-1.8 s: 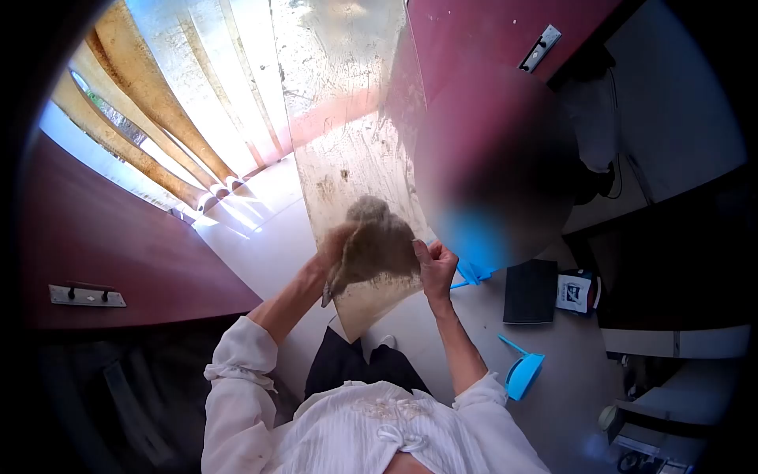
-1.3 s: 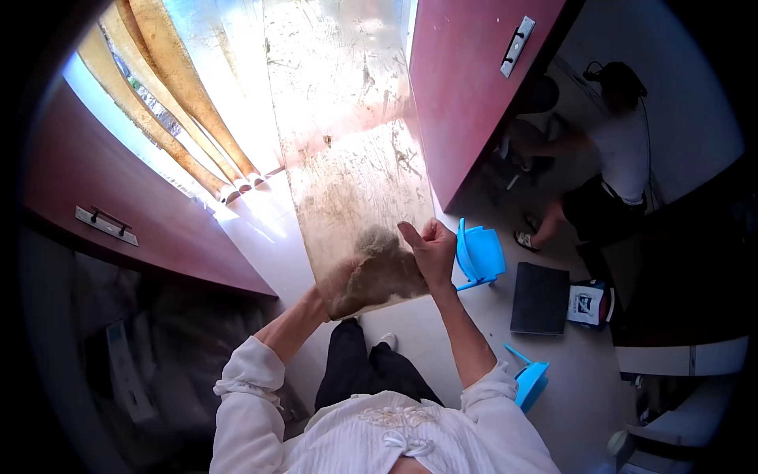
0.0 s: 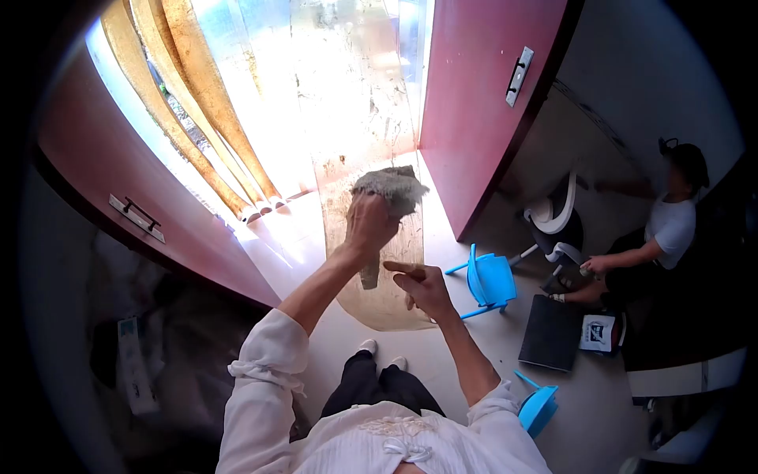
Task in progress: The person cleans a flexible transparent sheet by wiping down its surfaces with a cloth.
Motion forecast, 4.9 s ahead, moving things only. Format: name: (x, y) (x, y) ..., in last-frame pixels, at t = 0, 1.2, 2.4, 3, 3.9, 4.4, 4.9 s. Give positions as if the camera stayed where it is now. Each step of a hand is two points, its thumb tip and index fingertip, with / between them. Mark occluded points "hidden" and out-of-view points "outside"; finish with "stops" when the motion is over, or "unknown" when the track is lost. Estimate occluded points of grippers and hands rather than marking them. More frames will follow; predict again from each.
transparent plastic curtain strip: (367, 148) (400, 145) (441, 139) (415, 157) (421, 156) (432, 147) (413, 140)
gray-green cleaning cloth: (391, 196) (412, 231) (381, 143) (379, 249) (381, 235) (388, 183) (365, 218)
left hand: (394, 219)/(392, 207) (400, 266)/(415, 246) (390, 127)/(393, 124) (395, 256)/(390, 245) (398, 233)/(396, 226) (407, 179)/(401, 172) (373, 215)/(377, 205)
right hand: (396, 277)/(389, 267) (437, 257)/(431, 257) (461, 259)/(452, 258) (450, 249)/(443, 249) stops

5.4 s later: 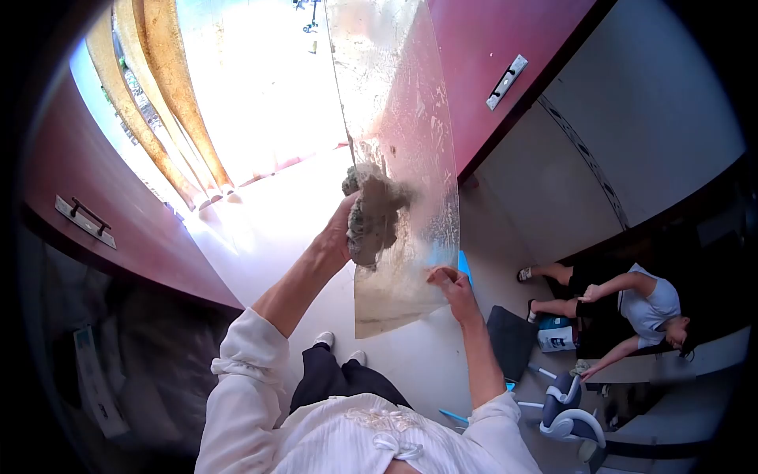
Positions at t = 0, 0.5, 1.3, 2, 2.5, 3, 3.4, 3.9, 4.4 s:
transparent plastic curtain strip: (403, 154) (374, 155) (338, 164) (409, 173) (414, 164) (394, 156) (304, 134) (256, 105) (301, 102)
gray-green cleaning cloth: (373, 211) (335, 174) (247, 195) (387, 256) (352, 246) (368, 232) (298, 242) (241, 238) (256, 233)
left hand: (372, 186)/(395, 200) (336, 147)/(350, 157) (262, 206)/(262, 198) (391, 276)/(397, 253) (355, 239)/(362, 235) (368, 209)/(393, 212) (292, 219)/(314, 219) (229, 233)/(245, 225) (274, 233)/(254, 222)
right hand: (437, 270)/(430, 276) (405, 273)/(403, 279) (374, 291)/(375, 298) (424, 304)/(414, 317) (456, 284)/(449, 301) (434, 277)/(430, 293) (404, 218)/(369, 239) (244, 124)/(202, 152) (273, 157)/(243, 177)

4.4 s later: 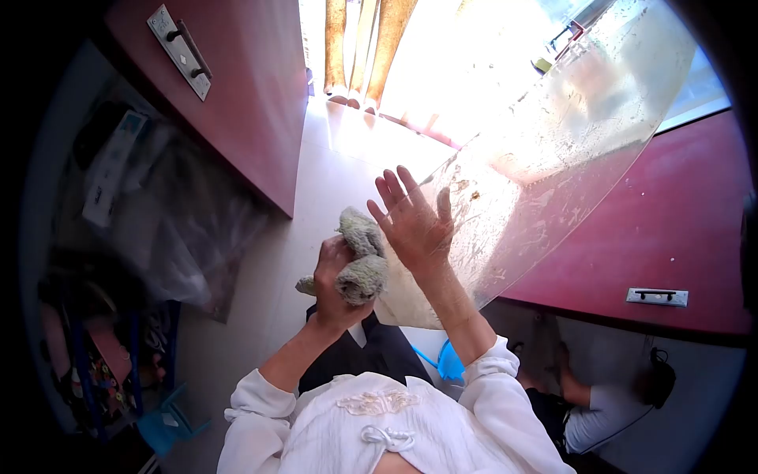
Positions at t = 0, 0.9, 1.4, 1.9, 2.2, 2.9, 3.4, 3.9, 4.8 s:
transparent plastic curtain strip: (533, 166) (554, 199) (549, 211) (547, 214) (544, 239) (491, 273) (500, 316) (529, 326) (517, 340)
gray-green cleaning cloth: (359, 258) (448, 281) (473, 262) (478, 258) (466, 276) (391, 341) (435, 343) (450, 359) (449, 390)
left hand: (377, 275)/(367, 246) (441, 303)/(457, 274) (463, 278)/(478, 256) (468, 293)/(486, 269) (452, 307)/(473, 279) (373, 358)/(396, 339) (418, 349)/(451, 345) (435, 361)/(462, 365) (432, 395)/(460, 394)
right hand: (451, 187)/(400, 170) (502, 224)/(453, 193) (498, 238)/(455, 209) (496, 238)/(457, 212) (497, 261)/(454, 232) (383, 320)/(359, 304) (389, 349)/(371, 363) (398, 368)/(384, 382) (407, 387)/(395, 402)

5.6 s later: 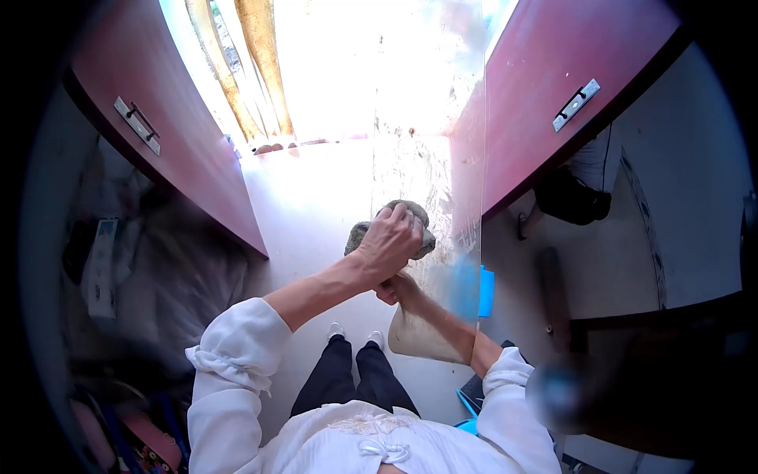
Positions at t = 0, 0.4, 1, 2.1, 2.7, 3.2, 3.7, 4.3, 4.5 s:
transparent plastic curtain strip: (429, 172) (437, 174) (465, 179) (456, 189) (455, 185) (437, 199) (410, 203) (413, 224) (424, 231)
gray-green cleaning cloth: (400, 230) (407, 239) (411, 241) (431, 206) (405, 276) (455, 252) (423, 243) (428, 292) (439, 372)
left hand: (404, 229)/(408, 221) (410, 247)/(415, 238) (392, 214)/(420, 224) (401, 166)/(444, 187) (375, 240)/(409, 234) (437, 277)/(469, 248) (418, 272)/(434, 252) (427, 317)/(442, 312) (413, 389)/(449, 382)
right hand: (376, 261)/(381, 285) (383, 266)/(390, 285) (394, 296)/(396, 319) (402, 309)/(405, 330) (402, 303)/(406, 325) (378, 289)/(374, 307) (355, 288)/(352, 286) (380, 293)/(377, 286) (388, 311)/(381, 314)

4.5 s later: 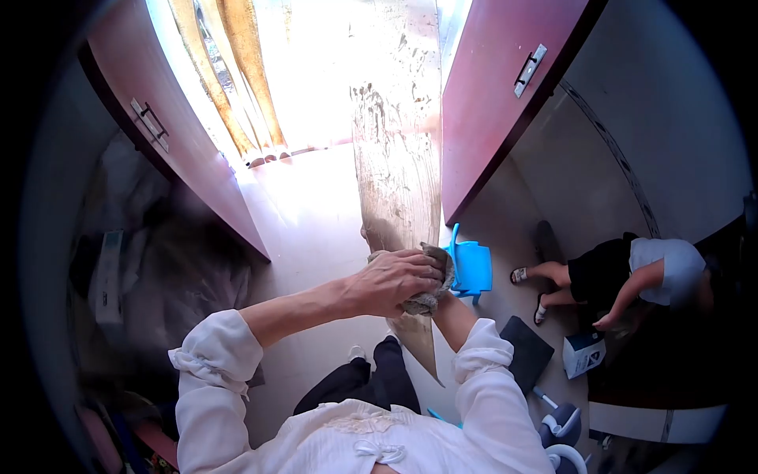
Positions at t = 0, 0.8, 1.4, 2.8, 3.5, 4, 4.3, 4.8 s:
transparent plastic curtain strip: (398, 160) (404, 146) (366, 171) (398, 149) (401, 145) (394, 162) (387, 172) (384, 153)
gray-green cleaning cloth: (429, 277) (346, 224) (325, 285) (424, 240) (409, 233) (397, 199) (406, 128) (403, 163)
left hand: (407, 301)/(440, 285) (357, 213)/(355, 203) (334, 279)/(333, 270) (416, 251)/(429, 244) (426, 251)/(425, 244) (421, 212)/(416, 207) (419, 145)/(413, 142) (422, 172)/(416, 169)
right hand: (376, 234)/(371, 243) (360, 242)/(355, 237) (388, 263)/(381, 268) (406, 260)/(402, 270) (402, 260)/(406, 264) (400, 265)/(400, 273) stops

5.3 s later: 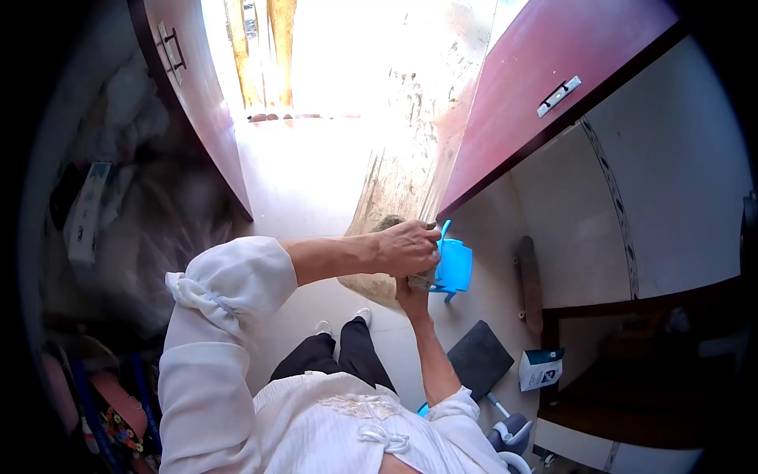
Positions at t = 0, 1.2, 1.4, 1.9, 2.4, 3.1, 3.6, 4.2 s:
transparent plastic curtain strip: (417, 148) (396, 215) (404, 239) (438, 257) (454, 197) (470, 191) (465, 183) (439, 187)
gray-green cleaning cloth: (405, 246) (416, 280) (444, 205) (480, 231) (422, 309) (439, 275) (452, 193) (408, 162)
left hand: (417, 265)/(420, 259) (424, 293)/(422, 287) (465, 227)/(454, 223) (490, 246)/(499, 240) (418, 320)/(437, 303) (472, 234)/(491, 225) (468, 185)/(485, 202) (405, 130)/(436, 152)
right hand: (399, 268)/(397, 267) (397, 306)/(396, 312) (413, 309)/(409, 318) (437, 334)/(433, 338) (432, 335)/(420, 345) (453, 336)/(444, 352) (453, 336)/(445, 349) (435, 337)/(432, 347)

